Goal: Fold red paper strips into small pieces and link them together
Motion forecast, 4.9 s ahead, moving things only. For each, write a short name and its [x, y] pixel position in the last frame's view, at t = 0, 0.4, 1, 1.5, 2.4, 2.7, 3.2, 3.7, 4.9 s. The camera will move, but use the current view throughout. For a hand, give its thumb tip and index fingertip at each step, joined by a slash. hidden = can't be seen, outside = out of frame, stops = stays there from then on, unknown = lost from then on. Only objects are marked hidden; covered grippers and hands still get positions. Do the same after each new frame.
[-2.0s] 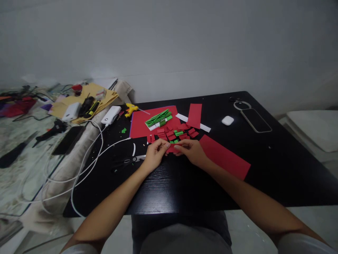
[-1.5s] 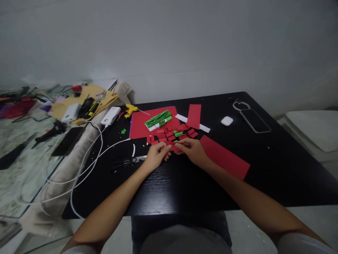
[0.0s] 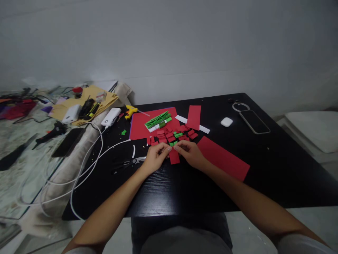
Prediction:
right hand: [174, 147]/[174, 150] [174, 148]/[173, 151] [174, 145]/[175, 149] [174, 146]/[176, 150] [175, 147]/[177, 144] [174, 149]/[175, 144] [173, 150]/[172, 148] [172, 151]/[173, 152] [172, 154]/[174, 151]

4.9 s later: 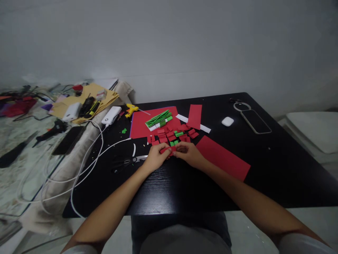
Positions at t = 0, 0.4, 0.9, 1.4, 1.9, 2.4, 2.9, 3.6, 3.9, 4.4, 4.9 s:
right hand: [172, 153]/[174, 150] [173, 151]/[175, 147] [174, 150]/[176, 143] stops

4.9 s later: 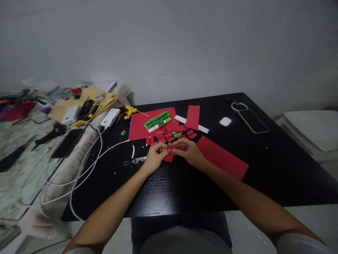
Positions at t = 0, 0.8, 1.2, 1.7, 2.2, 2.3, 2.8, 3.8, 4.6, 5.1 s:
folded red paper strip: [170, 154] [170, 154] [170, 152] [170, 151] [170, 149] [171, 149] [172, 149] [173, 145] stops
left hand: [172, 150]/[168, 151] [170, 150]/[167, 151] [168, 148]/[168, 150] [167, 148]/[170, 144] [169, 146]/[168, 146] [169, 146]/[168, 146] [170, 148]/[165, 141] [171, 148]/[167, 147] stops

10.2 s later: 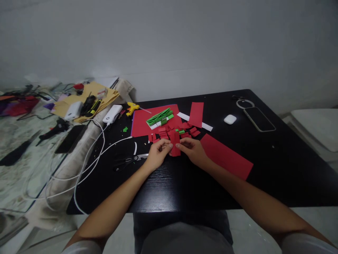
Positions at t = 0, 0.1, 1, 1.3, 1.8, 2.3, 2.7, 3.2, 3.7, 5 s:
left hand: [174, 145]/[172, 146] [173, 145]/[172, 146] [174, 146]/[172, 146] [173, 145]/[171, 146] [172, 145]/[172, 143] [173, 145]/[170, 145] [173, 145]/[168, 136] [175, 146]/[175, 147] stops

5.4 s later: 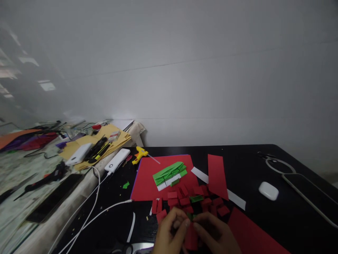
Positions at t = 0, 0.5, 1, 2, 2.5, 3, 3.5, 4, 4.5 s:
left hand: [188, 218]/[188, 225] [191, 221]/[187, 222] [190, 220]/[188, 224] [192, 225]/[190, 218] [193, 226]/[191, 217] [193, 226]/[190, 218] [193, 225]/[190, 218] [192, 224]/[191, 222] [192, 224]/[191, 223]

